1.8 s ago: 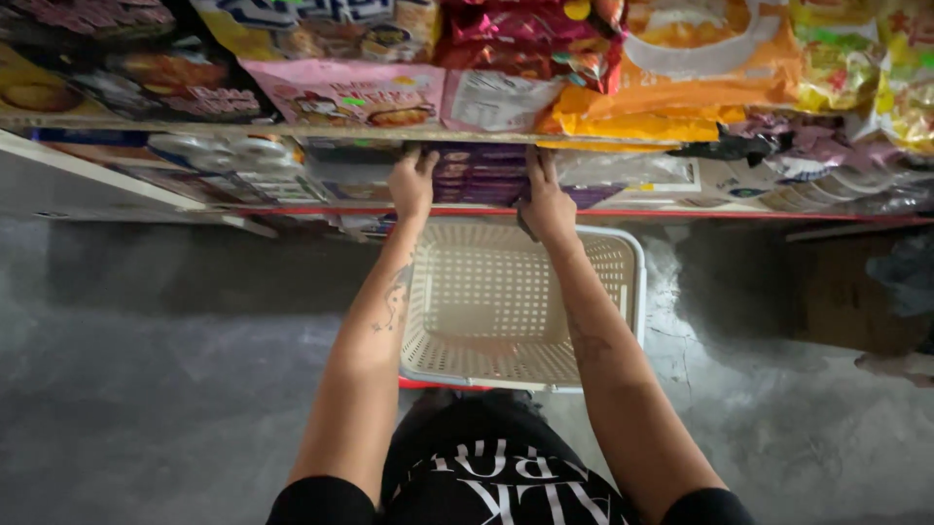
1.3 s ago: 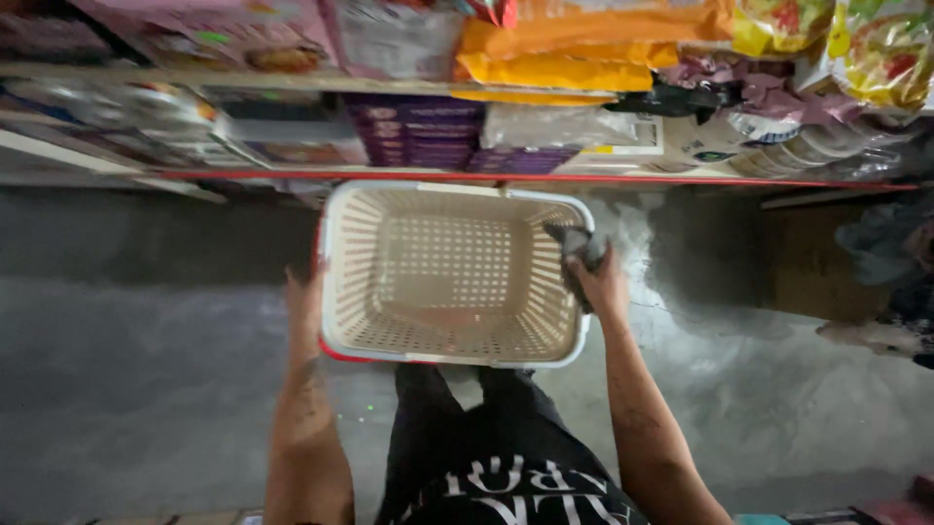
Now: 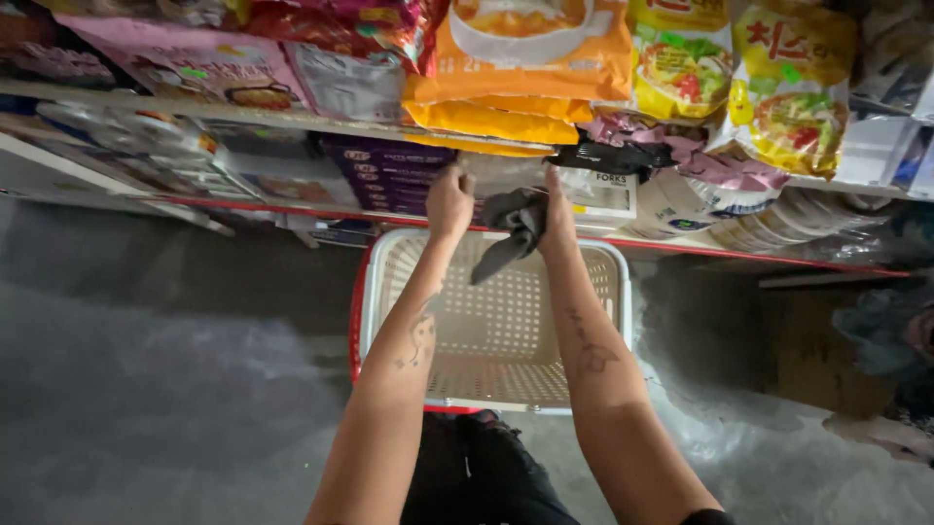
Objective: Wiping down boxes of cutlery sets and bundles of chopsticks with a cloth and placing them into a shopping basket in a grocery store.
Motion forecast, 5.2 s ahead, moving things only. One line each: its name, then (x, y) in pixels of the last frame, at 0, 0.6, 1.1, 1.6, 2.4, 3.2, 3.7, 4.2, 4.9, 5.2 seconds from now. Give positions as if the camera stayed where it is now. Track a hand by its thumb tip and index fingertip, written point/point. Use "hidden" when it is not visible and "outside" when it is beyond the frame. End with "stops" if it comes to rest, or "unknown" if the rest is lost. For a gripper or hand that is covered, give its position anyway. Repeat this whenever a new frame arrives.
dark grey cloth: (512, 226) (619, 403) (565, 397) (537, 322) (497, 299) (566, 397) (540, 250) (551, 227) (593, 430) (576, 395)
wrapped bundle of chopsticks: (506, 175) (550, 303) (478, 360) (432, 287) (432, 287) (432, 287) hidden hidden hidden hidden
wrapped bundle of chopsticks: hidden (501, 192) (501, 192) (501, 192) (530, 207) (480, 349) (474, 293) stops
wrapped bundle of chopsticks: hidden hidden hidden hidden hidden (508, 186) (508, 186) (521, 181) (527, 351) (494, 347)
left hand: (471, 172)/(461, 176) (434, 269)/(460, 275) (444, 348)/(438, 359) (433, 277)/(423, 274) (481, 259)/(480, 255) (442, 341)/(442, 341) (453, 212)/(448, 210) (476, 189)/(475, 188) (441, 329)/(460, 331) (441, 347)/(439, 346)
right hand: (550, 167)/(532, 176) (639, 354)/(634, 364) (554, 348)/(552, 338) (546, 282)/(540, 287) (556, 242)/(537, 239) (539, 361)/(545, 356) (558, 211)/(562, 212) (579, 193)/(570, 190) (586, 370)/(584, 352) (554, 358)/(552, 342)

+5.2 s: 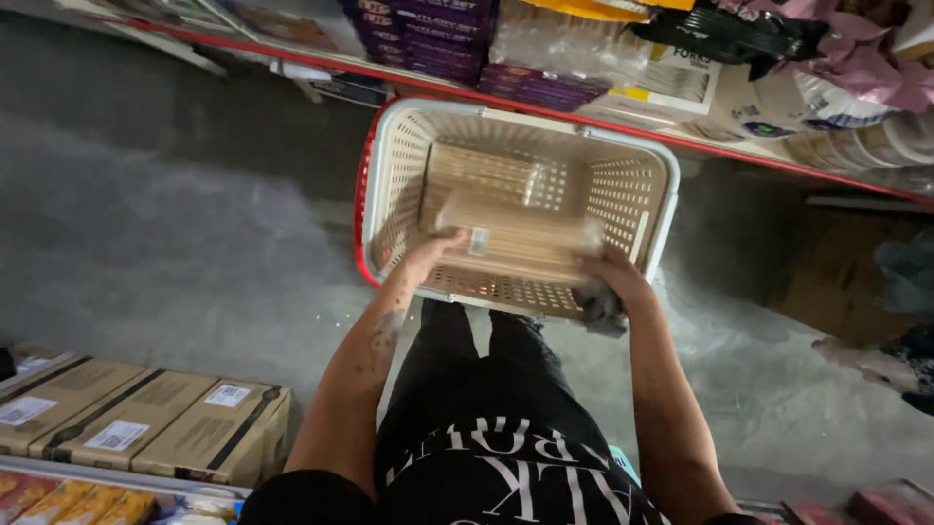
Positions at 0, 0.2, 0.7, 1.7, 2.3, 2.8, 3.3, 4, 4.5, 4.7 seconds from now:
dark grey cloth: (600, 305) (602, 281) (605, 108) (651, 341) (583, 255) (601, 109) (561, 179) (618, 314) (605, 180) (600, 124)
wrapped bundle of chopsticks: (518, 241) (501, 186) (501, 186) (501, 186) hidden hidden hidden hidden hidden hidden
wrapped bundle of chopsticks: (566, 44) (566, 44) (590, 15) (574, 248) (494, 184) (494, 184) (494, 184) (494, 184) hidden hidden
wrapped bundle of chopsticks: hidden hidden hidden (562, 29) (562, 29) (576, 20) (631, 23) (550, 231) (508, 155) (508, 155)
left hand: (464, 236)/(460, 233) (456, 203)/(436, 172) (521, 14)/(508, 20) (460, 184)/(488, 203) (450, 154)/(439, 142) (520, 13)/(507, 17) (588, 114)/(585, 126) (475, 214)/(478, 218) (466, 96)/(459, 84) (504, 39)/(487, 40)
right hand: (586, 265)/(584, 247) (583, 241)/(582, 234) (648, 31)/(664, 33) (655, 275)/(644, 259) (583, 196)/(586, 191) (641, 36)/(650, 36) (668, 128)/(621, 117) (607, 252)/(608, 243) (616, 121)/(622, 122) (624, 50)/(639, 46)

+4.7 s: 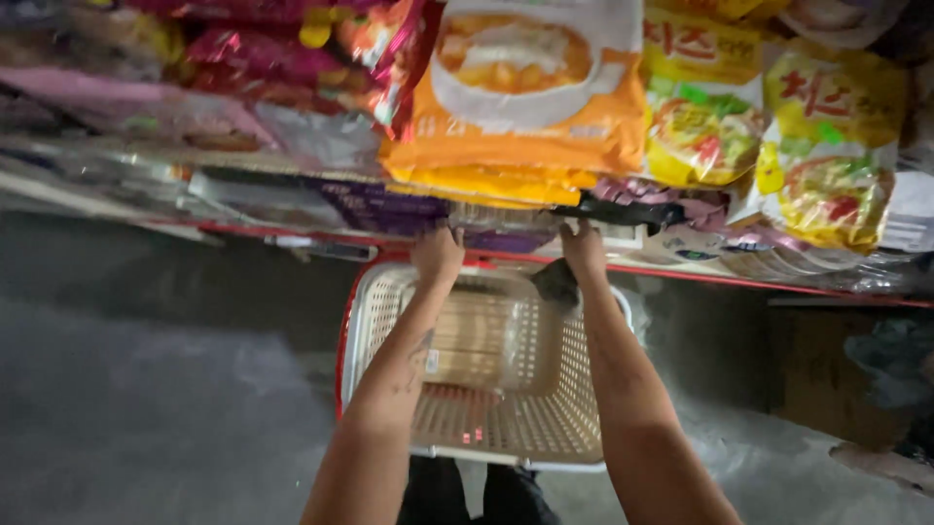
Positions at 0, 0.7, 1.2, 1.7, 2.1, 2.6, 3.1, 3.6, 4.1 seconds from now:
dark grey cloth: (555, 283) (537, 311) (623, 466) (520, 409) (545, 286) (539, 275) (548, 304) (605, 427) (512, 361)
wrapped bundle of chopsticks: (506, 222) (538, 236) (556, 360) (449, 350) (449, 331) stops
purple cutlery set box: (472, 272) (472, 272) (472, 272) (472, 272) (472, 272) (482, 211) (495, 249) (470, 395) (423, 350)
left hand: (457, 228)/(443, 229) (489, 274)/(489, 279) (415, 344)/(424, 336) (392, 331)/(371, 321) (453, 235)/(427, 218) (465, 229)/(444, 208) (459, 255)/(448, 263) (420, 329)/(417, 306) (386, 335)/(367, 323)
right hand: (563, 224)/(576, 218) (601, 277)/(568, 272) (617, 403)/(612, 371) (513, 367)/(512, 350) (548, 237)/(558, 219) (541, 220)/(548, 209) (579, 246)/(575, 238) (603, 362)/(598, 342) (498, 316)/(504, 304)

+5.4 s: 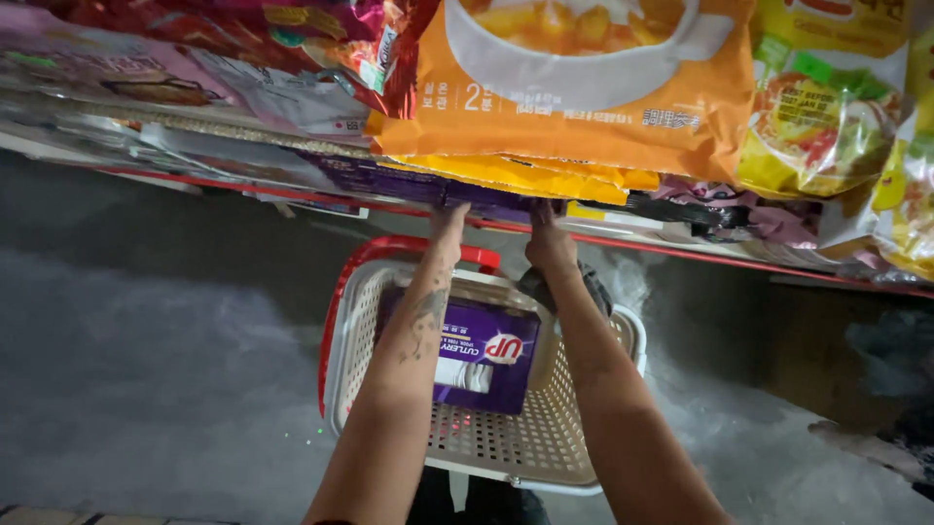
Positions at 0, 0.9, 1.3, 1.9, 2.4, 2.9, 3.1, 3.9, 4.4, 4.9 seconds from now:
dark grey cloth: (562, 289) (526, 282) (500, 259) (638, 453) (542, 429) (523, 418) (575, 405) hidden hidden hidden
purple cutlery set box: (493, 201) (492, 214) (496, 213) (554, 312) (447, 392) (453, 369) stops
purple cutlery set box: hidden hidden hidden hidden (485, 186) (485, 186) (485, 186) (485, 186) (494, 210) (505, 216)
left hand: (471, 206)/(456, 193) (476, 227)/(444, 206) (453, 197)/(458, 207) (404, 318)/(419, 312) (378, 353)/(377, 340) (505, 384)/(512, 360) (542, 374)/(536, 362) (479, 212)/(464, 194) (475, 214)/(467, 188) (475, 223)/(444, 210)
right hand: (533, 240)/(533, 200) (544, 213)/(540, 216) (549, 214)/(538, 210) (670, 392)/(673, 357) (542, 370)/(544, 345) (532, 374)/(545, 349) (597, 397)/(606, 386) (551, 224)/(548, 220) (524, 222)/(536, 212) (561, 226)/(570, 218)

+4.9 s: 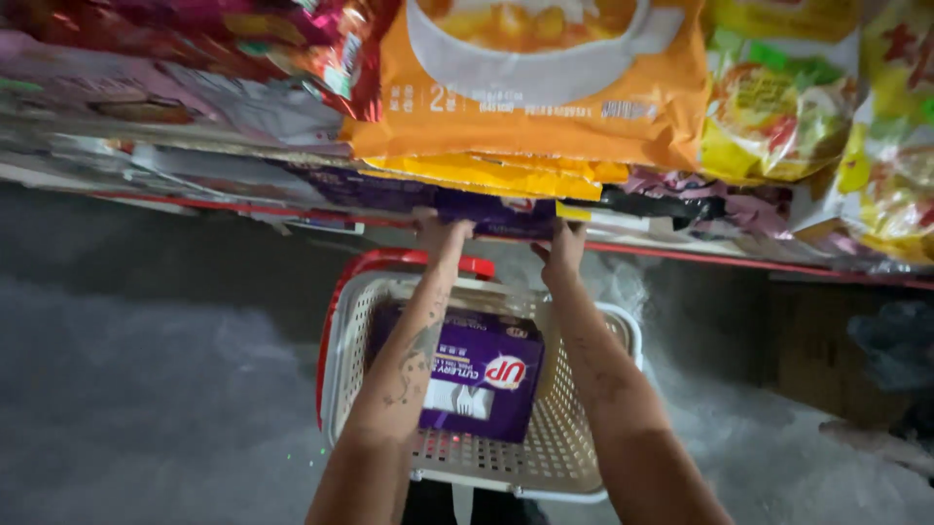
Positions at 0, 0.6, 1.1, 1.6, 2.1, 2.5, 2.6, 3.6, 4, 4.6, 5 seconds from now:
dark grey cloth: hidden (643, 425) (643, 425) (643, 425) (643, 425) (643, 425) (643, 425) (643, 425) (643, 425) (603, 406) (597, 375)
purple cutlery set box: (496, 214) (519, 231) (532, 409) (453, 390) (508, 404) stops
purple cutlery set box: hidden hidden (484, 207) (484, 207) (484, 207) (507, 219) (508, 222) (539, 250) (615, 392) outside outside
left hand: (466, 222)/(435, 211) (444, 231)/(438, 226) (418, 359)/(436, 348) (384, 381)/(375, 363) (463, 231)/(446, 209) (472, 236)/(465, 248) (471, 235)/(468, 244) (465, 207)/(444, 199) (479, 247)/(461, 229) (412, 432)/(363, 375) (419, 426)/(382, 346)
right hand: (553, 221)/(562, 213) (587, 235)/(570, 226) (647, 415)/(646, 375) (551, 369)/(553, 341) (533, 238)/(536, 235) (531, 248)/(530, 251) (525, 248)/(525, 254) (570, 208)/(556, 214) (601, 272)/(576, 274) (574, 403)/(572, 378) (608, 353)/(617, 348)

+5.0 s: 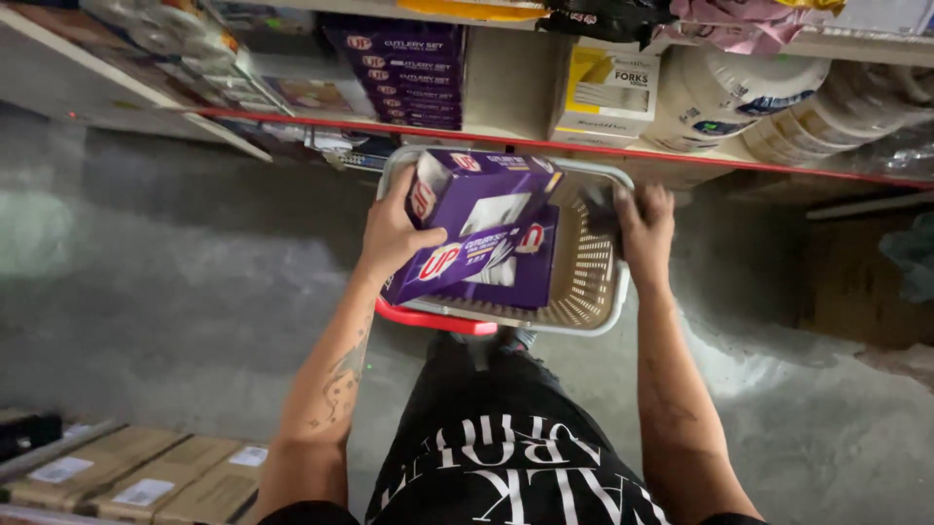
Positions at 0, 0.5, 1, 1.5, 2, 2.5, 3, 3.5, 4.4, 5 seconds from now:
dark grey cloth: (601, 213) (545, 192) (537, 187) (529, 168) (592, 285) (561, 248) (489, 203) (476, 180) (571, 250) (547, 308)
purple cutlery set box: (470, 222) (471, 179) (509, 162) (493, 199) (488, 227) (534, 244) (441, 239) (438, 226) (495, 287) (508, 247)
left hand: (444, 233)/(416, 160) (445, 219)/(428, 154) (457, 164)/(450, 151) (447, 192)/(435, 161) (392, 179)/(404, 169) (528, 215)/(500, 182) (381, 226)/(407, 221) (438, 239)/(393, 189) (514, 328)/(543, 267) (423, 232)/(392, 216)
right hand: (614, 201)/(622, 199) (545, 184)/(560, 163) (523, 186)/(554, 161) (528, 167)/(554, 142) (580, 248)/(576, 228) (538, 264)/(595, 229) (492, 193)/(505, 165) (482, 185)/(486, 165) (584, 191)/(527, 197) (559, 229)/(570, 198)

